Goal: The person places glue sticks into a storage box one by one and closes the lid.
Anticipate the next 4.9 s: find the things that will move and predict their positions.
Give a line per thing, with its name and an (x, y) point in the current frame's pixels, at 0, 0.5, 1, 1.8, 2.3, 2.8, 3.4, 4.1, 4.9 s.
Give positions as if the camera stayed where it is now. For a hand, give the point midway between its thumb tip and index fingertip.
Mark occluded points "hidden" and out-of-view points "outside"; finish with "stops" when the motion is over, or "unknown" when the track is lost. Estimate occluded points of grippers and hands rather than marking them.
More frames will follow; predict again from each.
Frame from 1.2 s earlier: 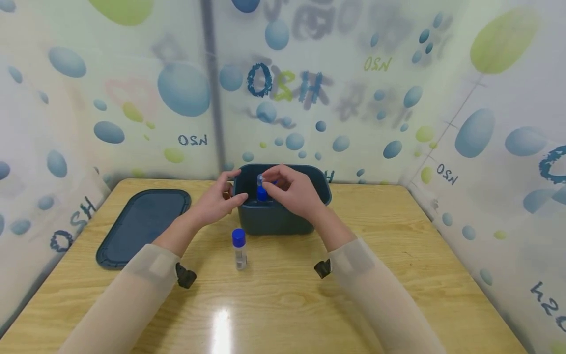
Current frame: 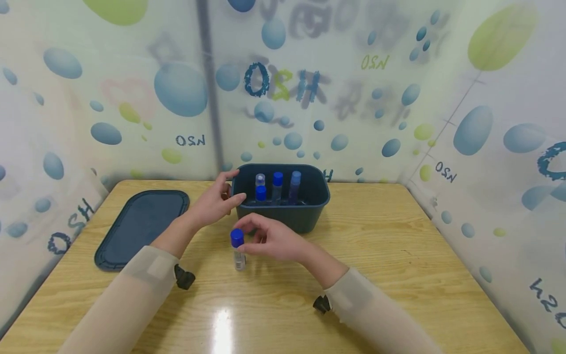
clear glue stick with blue cap: (239, 249) (241, 249) (260, 232) (297, 188) (299, 181) (287, 185) (282, 193) stops
right hand: (232, 240) (234, 240) (257, 222) (297, 175) (297, 168) (282, 177) (277, 187) stops

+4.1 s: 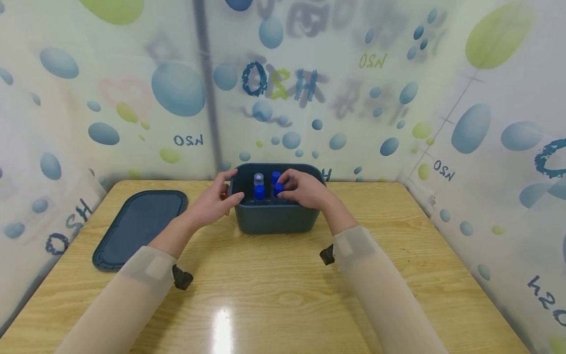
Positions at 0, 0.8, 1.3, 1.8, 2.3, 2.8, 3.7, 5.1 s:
left hand: (235, 182) (235, 182) (235, 182) (235, 181) (235, 182) (235, 182) (178, 197) (99, 240)
right hand: (274, 191) (274, 190) (278, 176) (309, 176) (316, 189) stops

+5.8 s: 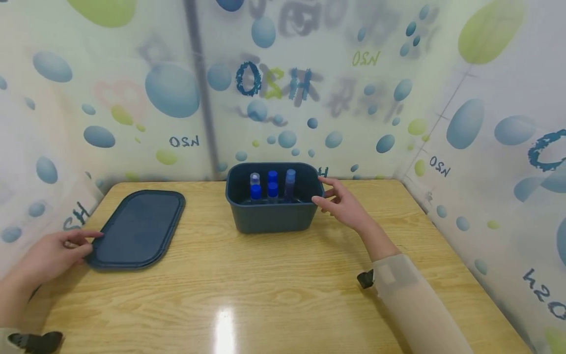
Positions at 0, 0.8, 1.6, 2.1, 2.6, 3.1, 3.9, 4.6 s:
dark blue storage box lid: (137, 229) (141, 223) (161, 185) (180, 153) (217, 141) (248, 133) (278, 149) (279, 165)
left hand: (90, 239) (102, 230) (117, 189) (138, 158) (179, 141) (213, 129) (246, 146) (248, 165)
right hand: (311, 188) (312, 187) (311, 187) (311, 187) (311, 187) (311, 188) (323, 166) (316, 165)

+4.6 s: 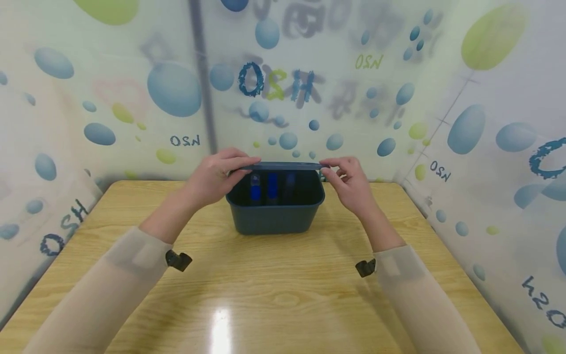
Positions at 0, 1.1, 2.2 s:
dark blue storage box lid: (281, 166) (275, 183) (275, 184)
left hand: (250, 166) (241, 205) (232, 183)
right hand: (318, 167) (312, 201) (313, 187)

